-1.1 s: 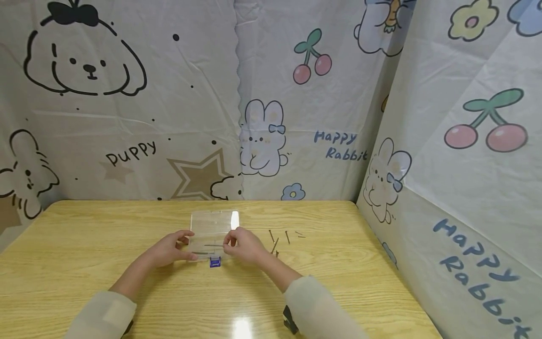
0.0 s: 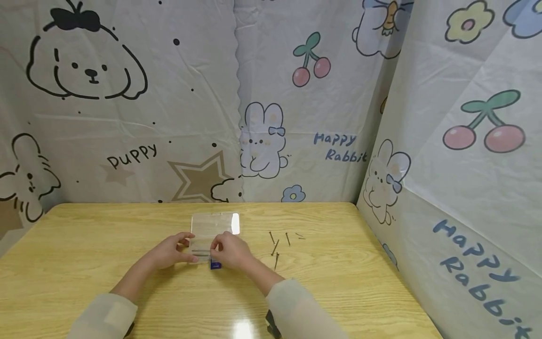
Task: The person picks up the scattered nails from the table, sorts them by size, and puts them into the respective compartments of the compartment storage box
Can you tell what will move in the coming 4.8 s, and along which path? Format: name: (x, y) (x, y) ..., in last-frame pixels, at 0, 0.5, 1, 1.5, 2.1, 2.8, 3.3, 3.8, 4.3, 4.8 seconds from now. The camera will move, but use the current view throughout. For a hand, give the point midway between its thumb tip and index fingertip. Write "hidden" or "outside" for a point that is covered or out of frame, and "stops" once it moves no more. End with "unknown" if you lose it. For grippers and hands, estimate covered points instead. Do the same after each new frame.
right hand: (215, 250) (214, 249) (215, 245) (227, 240) (251, 234) (278, 236) (279, 240) (277, 241) (280, 245) (281, 248)

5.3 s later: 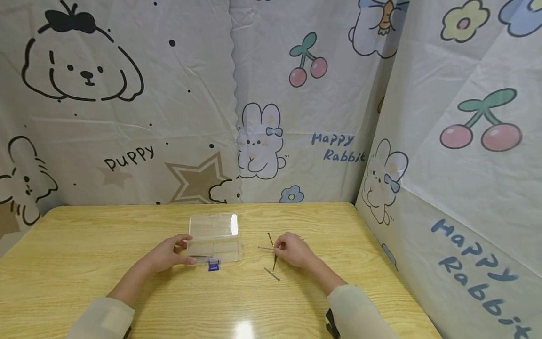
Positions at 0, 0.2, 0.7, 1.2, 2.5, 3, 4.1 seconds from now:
long metal nail: (267, 248) (265, 248) (258, 245) (247, 246) (221, 250) (213, 250) (199, 250)
right hand: (275, 248) (273, 248) (267, 245) (257, 245) (233, 248) (225, 248) (214, 251)

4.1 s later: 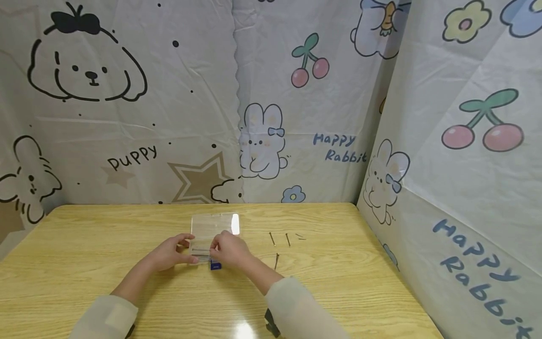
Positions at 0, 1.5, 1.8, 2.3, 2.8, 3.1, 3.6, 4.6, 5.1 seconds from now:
right hand: (216, 250) (214, 251) (214, 251) (215, 247) (226, 243) (235, 240) (256, 236) (288, 239) (290, 244)

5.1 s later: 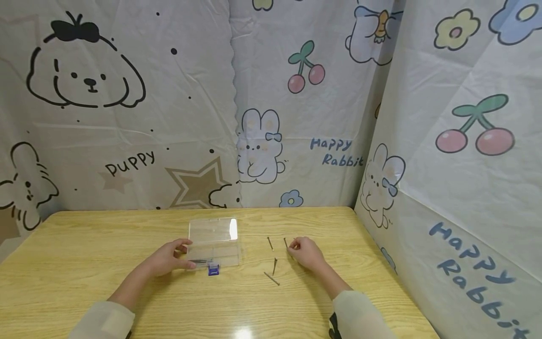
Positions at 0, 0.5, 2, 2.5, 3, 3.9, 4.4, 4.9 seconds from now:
medium dark metal nail: (286, 243) (283, 244) (267, 243) (261, 245) (252, 249) (236, 252) (227, 255) (223, 256)
right hand: (288, 248) (288, 248) (276, 245) (269, 246) (261, 249) (246, 253) (237, 254) (232, 254)

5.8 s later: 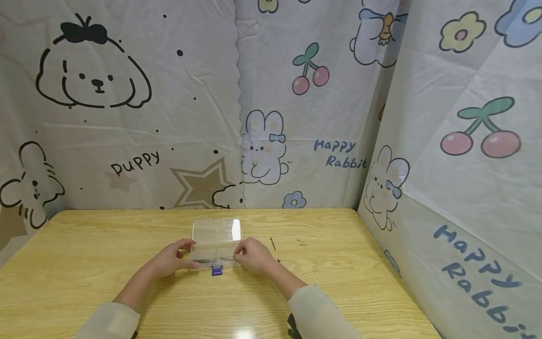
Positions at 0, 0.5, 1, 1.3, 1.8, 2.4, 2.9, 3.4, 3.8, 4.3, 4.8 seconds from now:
medium dark metal nail: (273, 244) (273, 244) (273, 244) (273, 244) (273, 244) (273, 242) (269, 245) (264, 245) (262, 245) (260, 245) (257, 246)
right hand: (235, 254) (240, 251) (256, 248) (268, 248) (274, 247) (274, 246) (276, 248) (271, 246) (269, 247) (268, 247) (264, 247)

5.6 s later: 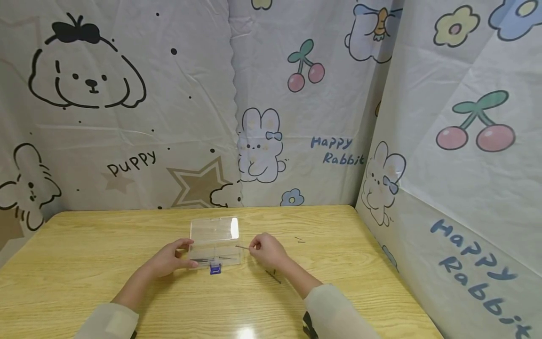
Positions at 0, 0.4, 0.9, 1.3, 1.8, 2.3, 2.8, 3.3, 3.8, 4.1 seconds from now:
medium dark metal nail: (242, 248) (231, 250) (227, 252) (226, 253) (226, 256) hidden hidden hidden hidden hidden
medium dark metal nail: (274, 271) (274, 271) (274, 271) (274, 271) (274, 271) (274, 271) (274, 271) (274, 271) (278, 261) (276, 260)
right hand: (251, 248) (241, 250) (237, 251) (235, 252) (235, 251) (246, 247) (261, 248) (274, 250) (278, 255) (279, 257)

